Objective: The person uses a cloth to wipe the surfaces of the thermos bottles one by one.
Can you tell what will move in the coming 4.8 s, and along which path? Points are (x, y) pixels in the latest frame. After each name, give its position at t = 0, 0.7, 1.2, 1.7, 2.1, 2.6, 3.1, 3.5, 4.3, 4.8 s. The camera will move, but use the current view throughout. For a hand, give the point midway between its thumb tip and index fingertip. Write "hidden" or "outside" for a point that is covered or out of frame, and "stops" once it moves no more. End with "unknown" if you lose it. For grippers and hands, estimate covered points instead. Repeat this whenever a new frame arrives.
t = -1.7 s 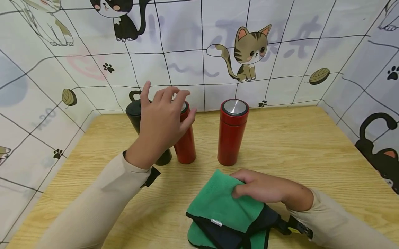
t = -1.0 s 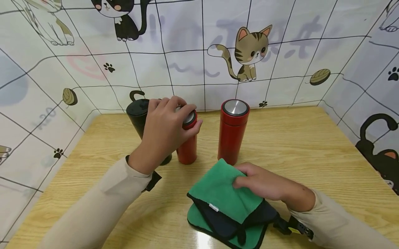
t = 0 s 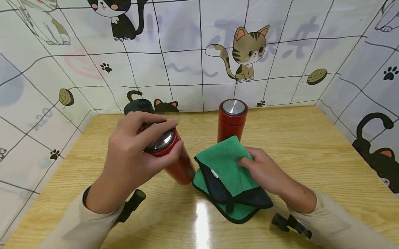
red thermos with steel lid: (174, 159) (194, 178) (204, 184) (208, 188) (206, 185) (207, 187) (206, 187) (205, 185) stops
left hand: (179, 132) (204, 153) (220, 160) (222, 163) (221, 160) (227, 165) (227, 165) (225, 163) stops
right hand: (237, 161) (233, 156) (229, 164) (230, 161) (225, 163) (229, 163) (226, 164) stops

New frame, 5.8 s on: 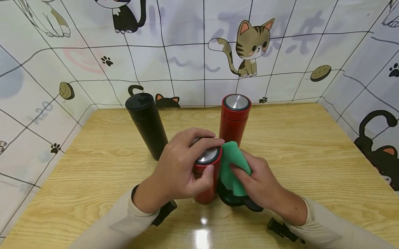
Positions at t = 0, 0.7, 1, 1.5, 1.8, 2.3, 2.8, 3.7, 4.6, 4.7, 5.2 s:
left hand: (219, 154) (222, 152) (221, 149) (221, 148) (221, 148) (215, 147) (215, 145) (220, 148) (218, 147) stops
right hand: (230, 161) (231, 159) (229, 160) (230, 158) (229, 158) (228, 160) (230, 158) (232, 157) (233, 157) (234, 156) (236, 155)

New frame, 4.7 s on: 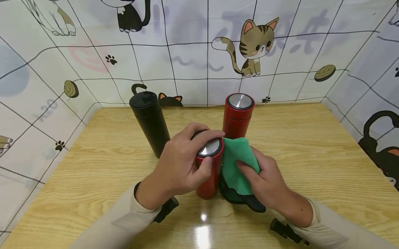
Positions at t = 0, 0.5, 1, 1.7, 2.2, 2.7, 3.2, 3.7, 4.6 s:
left hand: (219, 145) (220, 144) (222, 144) (222, 138) (212, 139) (219, 140) (219, 138) (210, 143) (217, 146)

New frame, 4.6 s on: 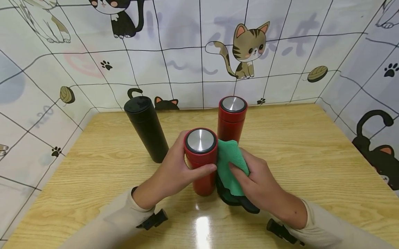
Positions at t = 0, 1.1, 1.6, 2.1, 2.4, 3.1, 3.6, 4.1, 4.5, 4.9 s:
red thermos with steel lid: (203, 166) (203, 167) (204, 165) (205, 167) (205, 167) (200, 166) (190, 173) stops
green and black cloth: (232, 173) (234, 171) (235, 170) (235, 170) (235, 169) (235, 164) (228, 163) (220, 167) (221, 168) (221, 169)
left hand: (211, 149) (214, 155) (213, 152) (212, 157) (216, 159) (213, 164) (200, 172) (198, 174) stops
right hand: (229, 157) (233, 156) (234, 154) (234, 155) (234, 155) (234, 152) (229, 157) (228, 168) stops

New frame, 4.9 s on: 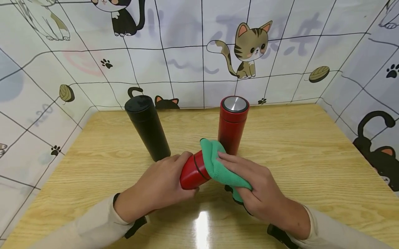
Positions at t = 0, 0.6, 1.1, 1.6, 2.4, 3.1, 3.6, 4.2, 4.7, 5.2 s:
red thermos with steel lid: (189, 176) (194, 180) (198, 168) (189, 162) (186, 164) (195, 130) (199, 128) (201, 126) stops
green and black cloth: (223, 170) (235, 178) (233, 194) (231, 205) (227, 203) (223, 213) (220, 216) (220, 217) (219, 218) (220, 210)
left hand: (197, 177) (203, 180) (213, 163) (202, 158) (199, 159) (204, 121) (207, 120) (202, 115) (163, 139) (142, 106)
right hand: (232, 169) (233, 157) (225, 159) (218, 172) (223, 177) (219, 198) (217, 204) (216, 204) (221, 208) (219, 195)

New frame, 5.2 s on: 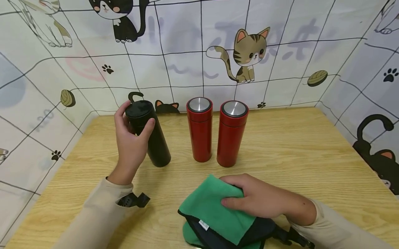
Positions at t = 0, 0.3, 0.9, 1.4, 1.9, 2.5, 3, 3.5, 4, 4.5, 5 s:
black thermos: (152, 135) (153, 144) (194, 188) (205, 189) (202, 191) (202, 192) (202, 192) (202, 192) (203, 190) (204, 188) (203, 186)
green and black cloth: (221, 214) (225, 199) (231, 178) (236, 176) (237, 180) (235, 183) stops
left hand: (143, 110) (145, 119) (198, 164) (214, 170) (208, 172) (208, 173) (208, 172) (208, 172) (209, 169) (213, 169) (208, 167)
right hand: (219, 198) (224, 175) (234, 158) (229, 171) (236, 169) (235, 168) (236, 171) (235, 173) (234, 172) (232, 177) (232, 177)

